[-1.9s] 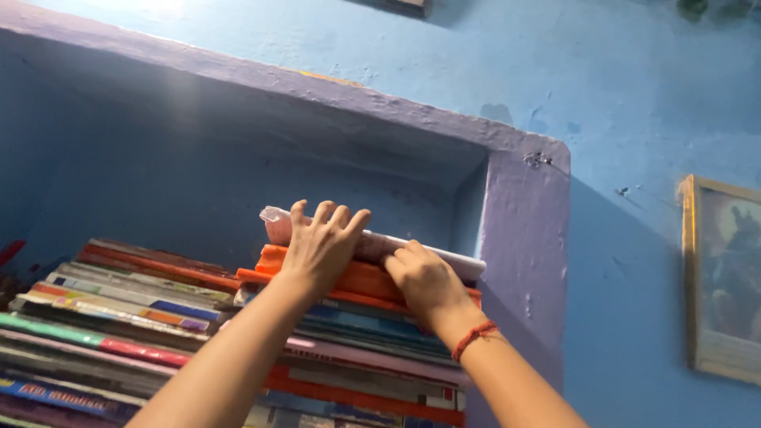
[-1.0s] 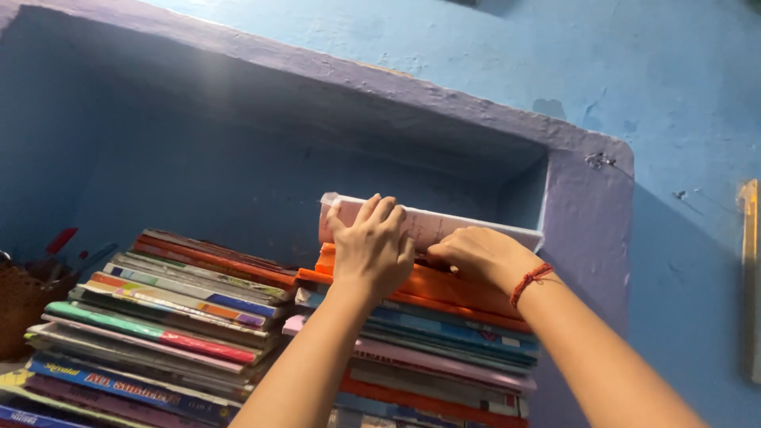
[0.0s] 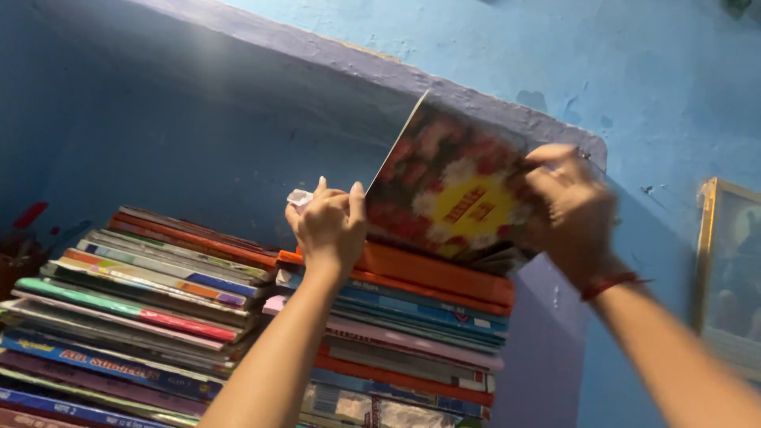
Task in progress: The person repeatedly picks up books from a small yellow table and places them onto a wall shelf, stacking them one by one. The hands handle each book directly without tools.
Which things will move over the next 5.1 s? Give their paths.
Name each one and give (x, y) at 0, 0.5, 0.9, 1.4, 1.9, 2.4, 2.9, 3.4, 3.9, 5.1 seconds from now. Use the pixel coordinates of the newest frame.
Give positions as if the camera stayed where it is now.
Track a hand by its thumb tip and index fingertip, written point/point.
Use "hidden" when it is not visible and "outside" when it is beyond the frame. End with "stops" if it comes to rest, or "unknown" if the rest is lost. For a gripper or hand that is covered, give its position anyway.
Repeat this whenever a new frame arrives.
thin white and pale pink notebook: (302, 199) (412, 247) (404, 251) stops
floral notebook with yellow label: (449, 184) (474, 112) hidden hidden hidden hidden hidden hidden hidden hidden
left hand: (361, 185)/(360, 207) (381, 224)/(364, 225) (401, 249)/(396, 211) (415, 273)/(407, 227) (516, 417)/(546, 368) outside unknown
right hand: (514, 198)/(517, 182) (548, 147)/(533, 129) (417, 243)/(409, 222) (418, 272)/(416, 232) outside/(541, 365) outside unknown

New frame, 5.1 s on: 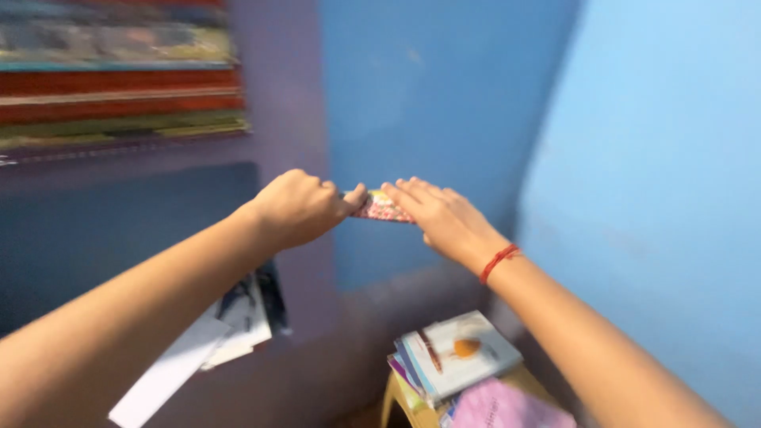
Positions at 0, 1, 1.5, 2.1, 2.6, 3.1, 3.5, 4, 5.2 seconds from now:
floral notebook with yellow label: (378, 206) outside outside outside outside outside outside outside hidden
left hand: (332, 207)/(361, 186) outside outside outside outside outside outside outside (427, 249)/(458, 210)
right hand: (431, 223)/(389, 185) outside outside outside outside outside outside outside (516, 267)/(507, 215)

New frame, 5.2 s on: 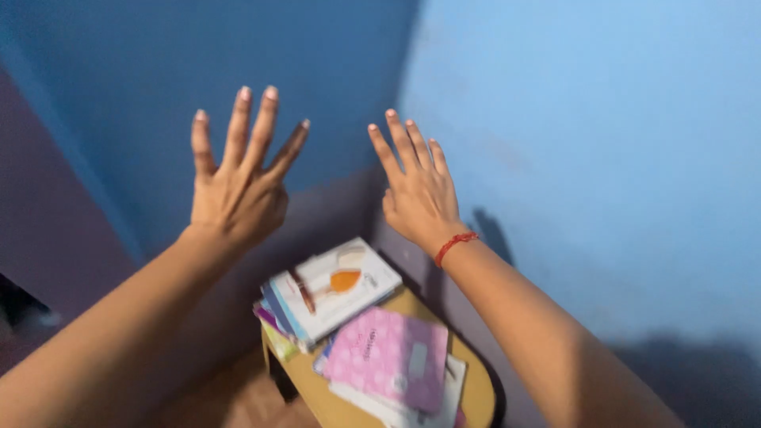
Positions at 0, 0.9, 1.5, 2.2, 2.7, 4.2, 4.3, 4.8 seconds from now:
pink patterned notebook: (388, 355) (409, 337) (404, 343) (422, 311) (303, 238) hidden hidden hidden
left hand: (274, 186)/(306, 125) (372, 380)/(387, 333) (366, 399)/(388, 349) (378, 323)/(387, 306) (267, 262)/(281, 234) unknown
right hand: (393, 192)/(374, 126) (406, 396)/(401, 333) (409, 382)/(397, 356) (456, 338)/(431, 314) (403, 253)/(359, 233) unknown

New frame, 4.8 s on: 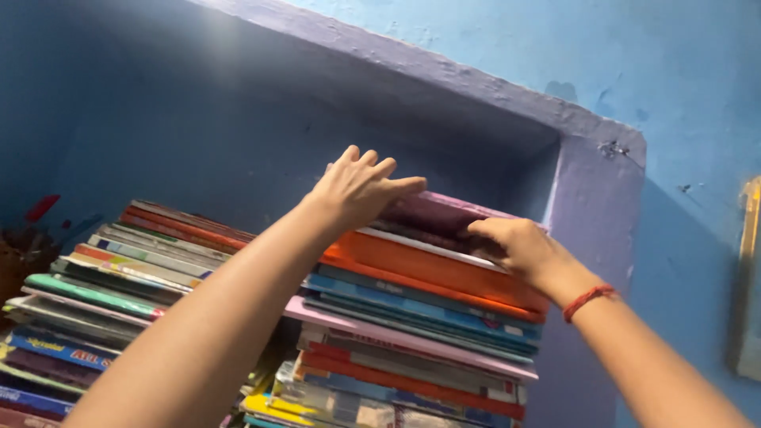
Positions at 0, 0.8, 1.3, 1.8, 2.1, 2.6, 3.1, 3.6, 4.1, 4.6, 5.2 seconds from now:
floral notebook with yellow label: hidden (407, 229) (524, 170) (499, 72) (428, 205) (411, 209) (359, 217) (438, 236) stops
floral notebook with yellow label: hidden (407, 216) (508, 104) (393, 8) (427, 190) (410, 202) (366, 213) (439, 230) stops
pink patterned notebook: (440, 214) (445, 190) (428, 235) (434, 252) (435, 245) stops
left hand: (405, 198)/(433, 182) (411, 178)/(440, 157) (400, 214)/(402, 208) (401, 253)/(417, 218) (366, 227)/(370, 190) (427, 251)/(435, 200) (458, 251)/(451, 236) (422, 265)/(407, 212) outside/(501, 400) outside unknown
right hand: (481, 248)/(466, 229) (470, 234)/(438, 231) (614, 178)/(603, 178) (605, 103)/(602, 98) (481, 209)/(475, 215) (454, 229)/(452, 210) (467, 232)/(474, 242) (476, 286)/(486, 246) outside unknown

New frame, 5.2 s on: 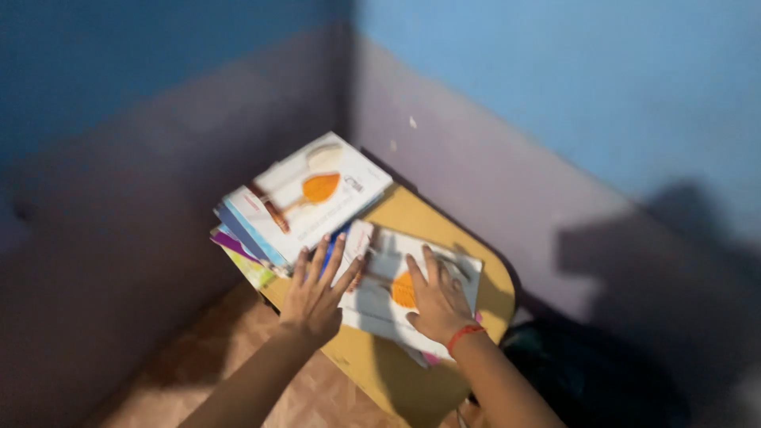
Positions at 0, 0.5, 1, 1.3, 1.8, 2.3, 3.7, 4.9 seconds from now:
white notebook with orange leaf: (398, 285) (404, 297) (403, 303) (399, 297) (338, 235) hidden hidden hidden
left hand: (333, 306)/(357, 254) (366, 339)/(385, 308) (368, 337)/(384, 312) (365, 314)/(376, 289) (271, 274)/(307, 223) unknown
right hand: (408, 320)/(410, 257) (412, 364)/(408, 305) (418, 346)/(406, 310) (418, 332)/(402, 302) (420, 290)/(365, 244) unknown

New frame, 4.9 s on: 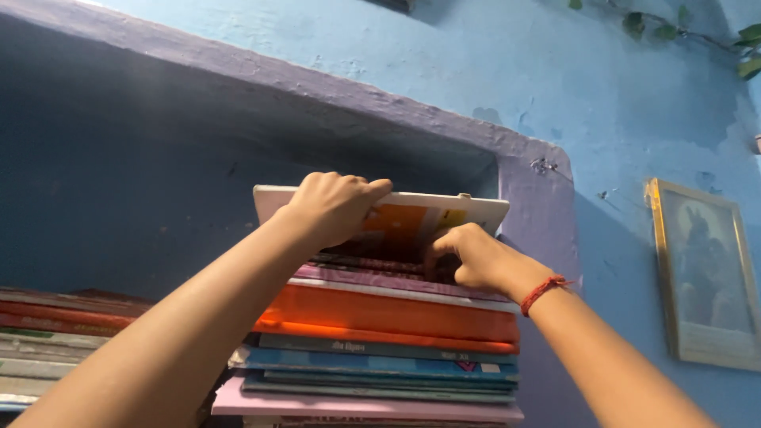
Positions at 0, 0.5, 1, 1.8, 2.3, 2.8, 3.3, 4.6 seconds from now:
floral notebook with yellow label: (378, 266) (373, 260) (381, 255) (488, 120) (307, 190) (133, 288) (128, 307) hidden
floral notebook with yellow label: (378, 260) (372, 248) (383, 237) (430, 44) (305, 164) (133, 277) (129, 293) hidden
white notebook with orange leaf: (386, 216) (394, 215) (403, 222) (399, 272) (429, 273) (429, 273) (429, 273) hidden
left hand: (370, 212)/(378, 194) (394, 210)/(409, 180) (398, 214)/(403, 216) (347, 243)/(358, 213) (212, 184)/(231, 120) (73, 285)/(95, 255) (104, 322)/(94, 254) outside
right hand: (463, 271)/(427, 266) (448, 274)/(425, 262) (454, 250)/(424, 228) (631, 152)/(610, 98) (330, 185)/(301, 153) (146, 296)/(119, 264) (90, 348)/(106, 264) outside

